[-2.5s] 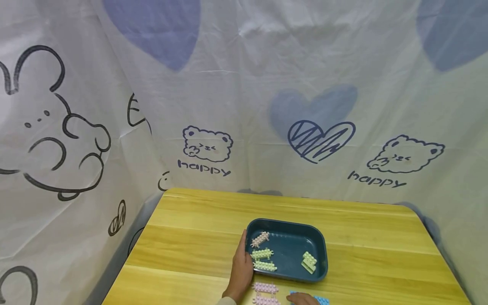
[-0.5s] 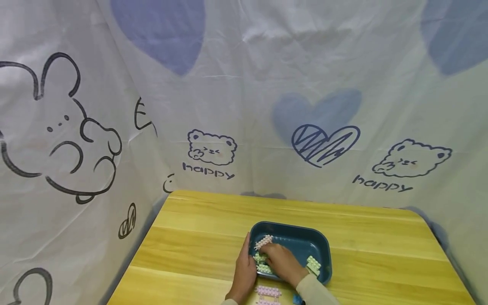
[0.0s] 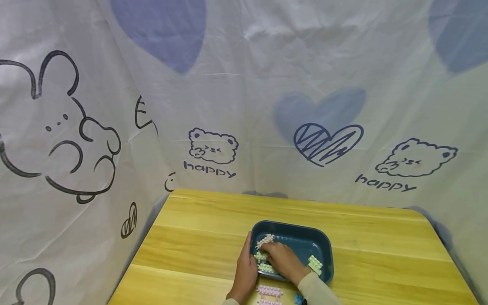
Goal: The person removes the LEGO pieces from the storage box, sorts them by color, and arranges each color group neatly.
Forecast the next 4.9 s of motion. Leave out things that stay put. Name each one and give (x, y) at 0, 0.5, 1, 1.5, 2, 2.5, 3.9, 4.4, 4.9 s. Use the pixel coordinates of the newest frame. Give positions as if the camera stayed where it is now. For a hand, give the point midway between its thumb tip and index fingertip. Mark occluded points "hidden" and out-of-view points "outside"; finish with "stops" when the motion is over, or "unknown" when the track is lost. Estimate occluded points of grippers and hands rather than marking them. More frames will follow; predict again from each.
long pale green brick with pegs: (262, 256) (262, 256) (262, 255) (266, 249) (270, 248) (292, 245) (350, 294) (350, 297) (350, 298)
right hand: (261, 250) (261, 250) (262, 248) (266, 244) (270, 243) (290, 242) (347, 288) (347, 291) (348, 292)

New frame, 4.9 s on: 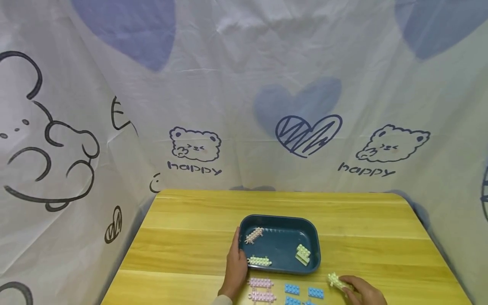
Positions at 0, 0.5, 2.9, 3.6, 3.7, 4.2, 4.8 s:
right hand: (334, 277) (334, 280) (332, 284) (332, 275) (331, 274) (329, 271) (324, 261)

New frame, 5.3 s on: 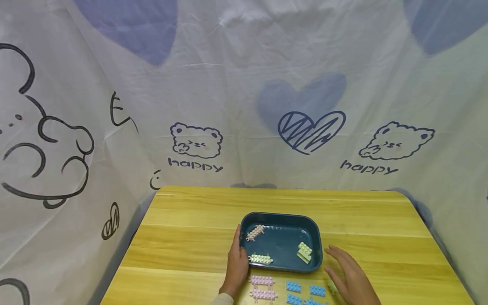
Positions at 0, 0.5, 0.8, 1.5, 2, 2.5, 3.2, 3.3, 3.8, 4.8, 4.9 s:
right hand: (319, 253) (310, 247) (303, 244) (298, 235) (295, 236) (292, 237) (291, 243) stops

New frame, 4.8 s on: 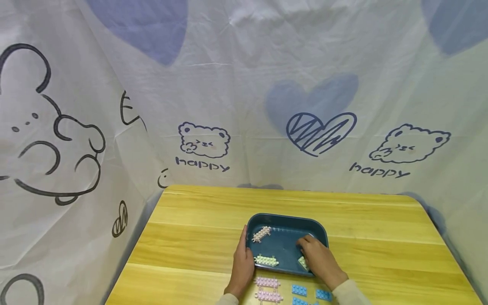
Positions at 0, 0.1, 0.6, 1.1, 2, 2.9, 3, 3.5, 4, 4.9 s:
right hand: (294, 243) (295, 244) (296, 243) (299, 246) (298, 244) (297, 236) (297, 235) (301, 236) (309, 243) (329, 275)

